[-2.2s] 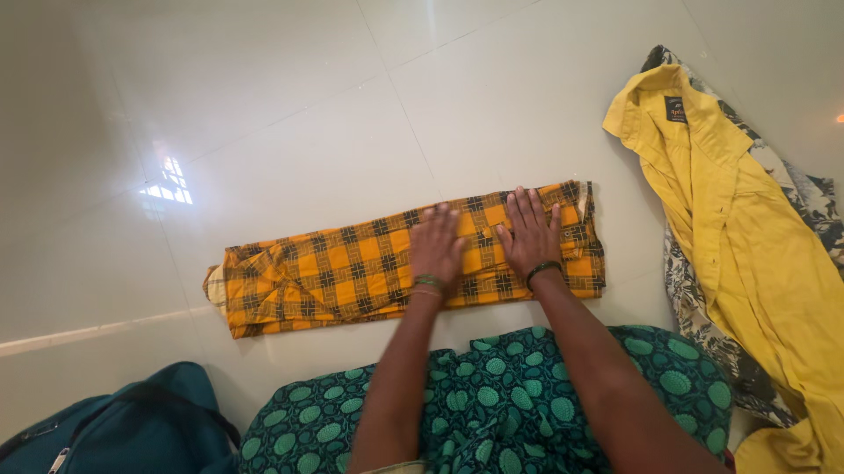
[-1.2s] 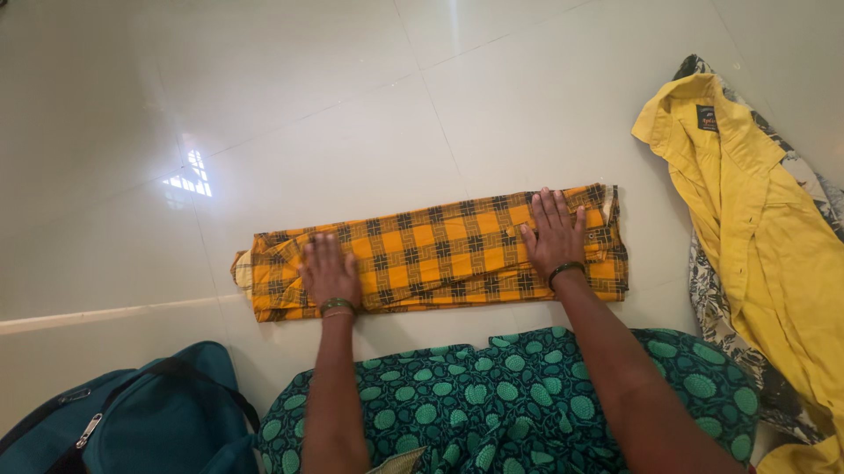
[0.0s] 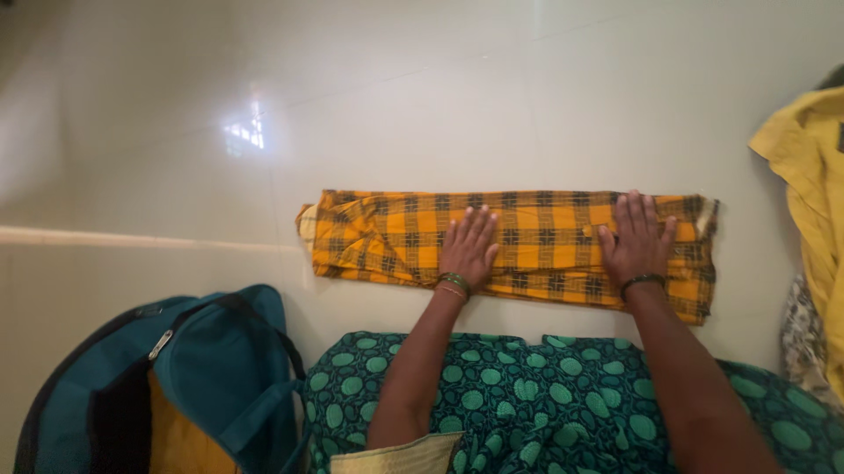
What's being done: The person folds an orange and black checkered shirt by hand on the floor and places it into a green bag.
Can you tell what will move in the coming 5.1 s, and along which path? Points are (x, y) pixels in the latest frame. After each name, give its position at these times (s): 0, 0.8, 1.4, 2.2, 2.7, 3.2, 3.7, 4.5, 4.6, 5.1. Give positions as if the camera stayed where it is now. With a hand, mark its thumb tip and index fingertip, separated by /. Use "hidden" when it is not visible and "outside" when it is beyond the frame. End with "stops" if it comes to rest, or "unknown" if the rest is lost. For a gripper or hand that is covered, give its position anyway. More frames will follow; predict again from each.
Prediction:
left hand: (493, 241)/(487, 209) (354, 231)/(341, 211) (350, 218)/(332, 201) (436, 233)/(424, 205) (418, 226)/(404, 199) (420, 224)/(407, 196) (421, 223)/(408, 194) (547, 230)/(538, 195) (595, 233)/(591, 197) (418, 210)/(402, 185)
right hand: (602, 226)/(624, 195) (604, 228)/(625, 197) (602, 229)/(624, 198) (604, 232)/(626, 201) (603, 220)/(629, 191) (450, 248)/(455, 212) (567, 226)/(587, 193) (629, 216)/(665, 185) stops

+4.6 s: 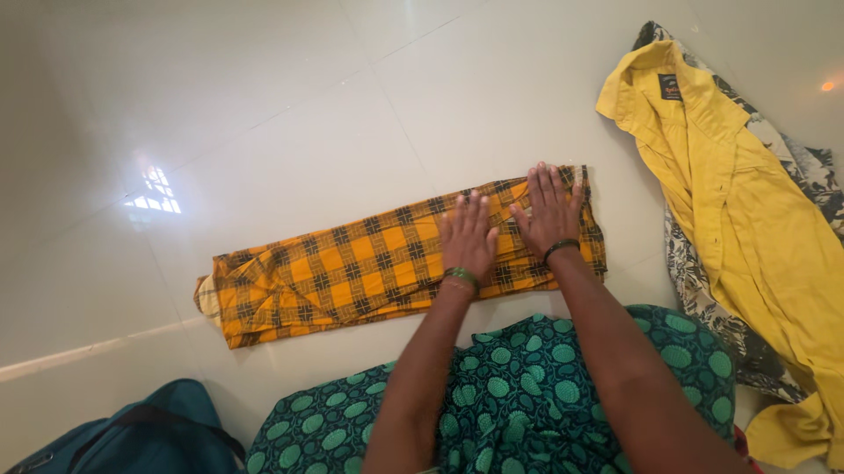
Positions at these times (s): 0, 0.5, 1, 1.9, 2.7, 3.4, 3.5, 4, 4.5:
orange and black checkered shirt: (405, 257) (405, 257) (405, 257) (411, 259) (421, 252) (423, 257) (418, 257) (408, 257) (408, 257)
left hand: (486, 230)/(474, 198) (317, 254)/(294, 232) (361, 264)/(343, 237) (478, 277)/(473, 249) (543, 237)/(550, 233) (556, 241)/(562, 232) (552, 251)/(558, 238) (465, 231)/(450, 203) (437, 240)/(415, 209)
right hand: (513, 206)/(535, 169) (514, 206)/(535, 170) (517, 203)/(538, 166) (561, 181)/(567, 175) (549, 187)/(552, 184) (558, 197)/(559, 183) (561, 195)/(567, 180) (533, 205)/(538, 185) (538, 209)/(542, 188)

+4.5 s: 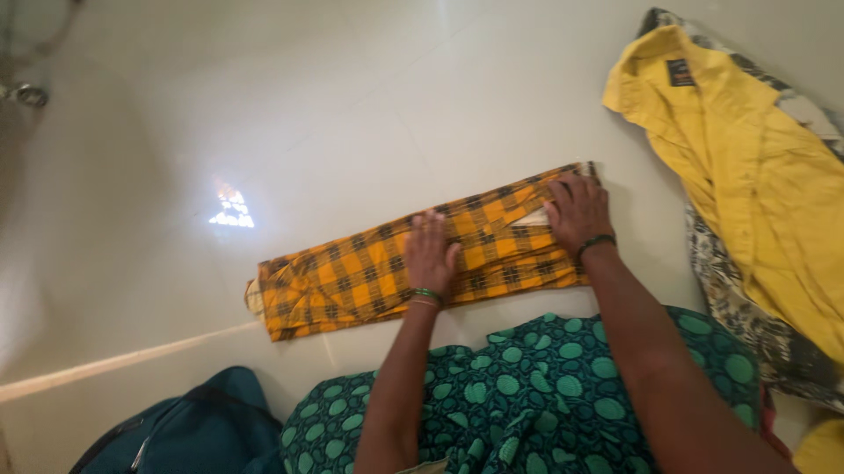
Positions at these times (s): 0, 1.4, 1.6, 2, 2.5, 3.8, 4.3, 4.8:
orange and black checkered shirt: (425, 257) (425, 257) (431, 262) (420, 257) (416, 256) (442, 252) (427, 254) (434, 249)
left hand: (451, 242)/(430, 214) (416, 285)/(396, 262) (410, 304)/(385, 282) (470, 332)/(430, 299) (471, 339)/(425, 302) (568, 229)/(569, 214) (557, 238)/(562, 210) (545, 218)/(540, 195)
right hand: (548, 208)/(551, 186) (556, 209)/(561, 188) (582, 186)/(582, 177) (581, 211)/(574, 201) (586, 210)/(582, 204) (579, 197)/(570, 199) (565, 190)/(564, 176) (554, 189)/(569, 175)

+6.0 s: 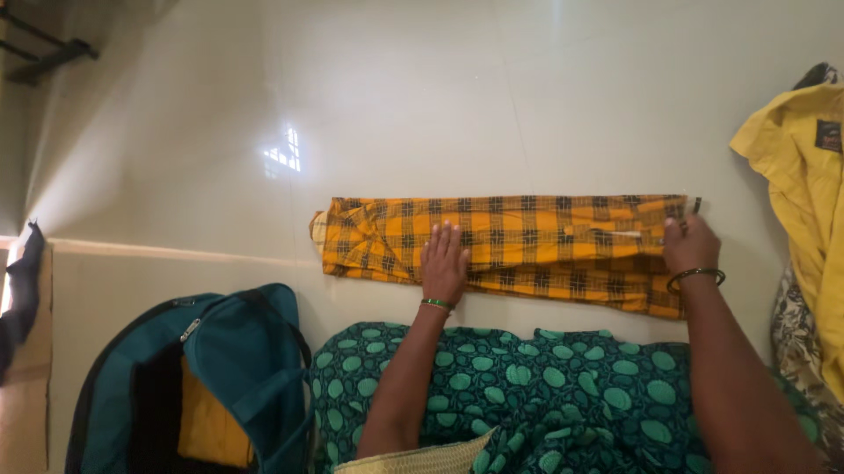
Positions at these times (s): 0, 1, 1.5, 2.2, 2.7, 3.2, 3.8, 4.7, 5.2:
orange and black checkered shirt: (508, 246) (522, 251) (494, 243) (494, 243) (494, 243) (491, 234) (487, 235) (425, 232) (425, 232)
left hand: (467, 255)/(455, 229) (443, 279)/(449, 273) (428, 256)/(421, 230) (395, 213)/(386, 192) (420, 237)/(407, 212) (435, 255)/(413, 226) (439, 259)/(418, 235) (462, 224)/(492, 216) (487, 246)/(484, 218)
right hand: (667, 225)/(677, 236) (678, 234)/(693, 243) (596, 220)/(606, 199) (507, 242)/(517, 207) (551, 229)/(567, 197) (697, 232)/(761, 239) (691, 232)/(713, 238) (474, 238)/(491, 218) (561, 241)/(567, 225)

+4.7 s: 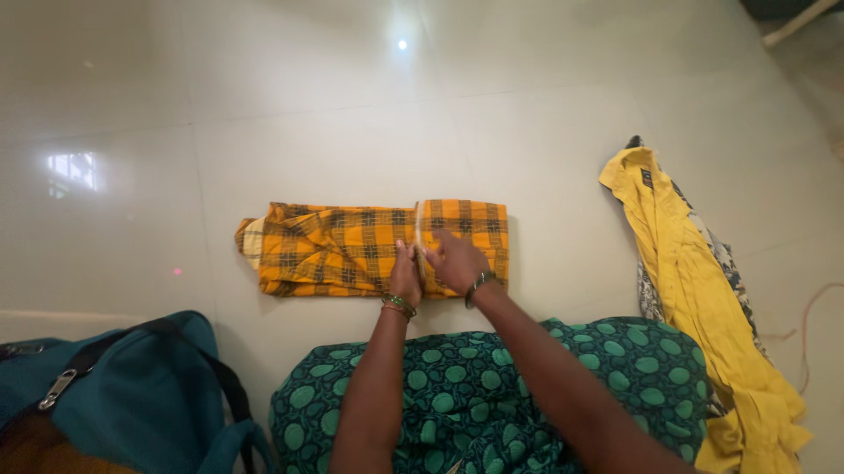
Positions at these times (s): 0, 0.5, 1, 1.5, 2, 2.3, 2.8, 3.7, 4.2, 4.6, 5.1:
left hand: (398, 243)/(419, 236) (421, 263)/(413, 238) (434, 270)/(405, 238) (459, 284)/(488, 250) (433, 271)/(415, 234) (425, 267)/(413, 233) (466, 241)/(461, 214) (465, 249)/(458, 223) (463, 249)/(458, 223) (475, 247)/(469, 221) (431, 213)/(422, 192)
right hand: (428, 252)/(438, 233) (491, 251)/(493, 238) (447, 215)/(449, 194) (464, 223)/(459, 222) (436, 221)/(438, 219) (434, 210)/(434, 198) (472, 249)/(480, 222) (467, 216)/(474, 192) (469, 248)/(476, 222) (474, 273)/(478, 240) (471, 272)/(474, 242)

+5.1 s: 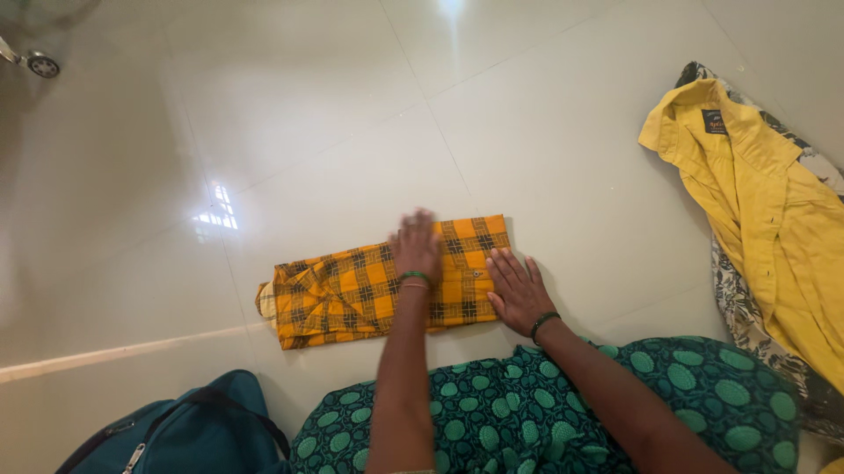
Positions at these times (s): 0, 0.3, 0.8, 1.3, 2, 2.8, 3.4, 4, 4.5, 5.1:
orange and black checkered shirt: (390, 283) (390, 283) (390, 283) (390, 283) (390, 283) (390, 283) (390, 283) (390, 283) (412, 307) (367, 324)
left hand: (438, 235)/(429, 212) (425, 248)/(407, 226) (427, 281)/(414, 257) (430, 283)/(417, 258) (428, 281)/(415, 256) (449, 282)/(439, 255) (426, 293)/(411, 268) (449, 318)/(430, 292) (468, 342)/(455, 309) (480, 344)/(439, 299)
right hand: (491, 294)/(491, 260) (489, 295)/(489, 260) (493, 294)/(492, 259) (450, 260)/(454, 227) (483, 267)/(493, 235) (492, 269)/(493, 239) (492, 270)/(493, 241) (504, 277)/(526, 243) (528, 288)/(530, 283) (419, 269)/(431, 235)

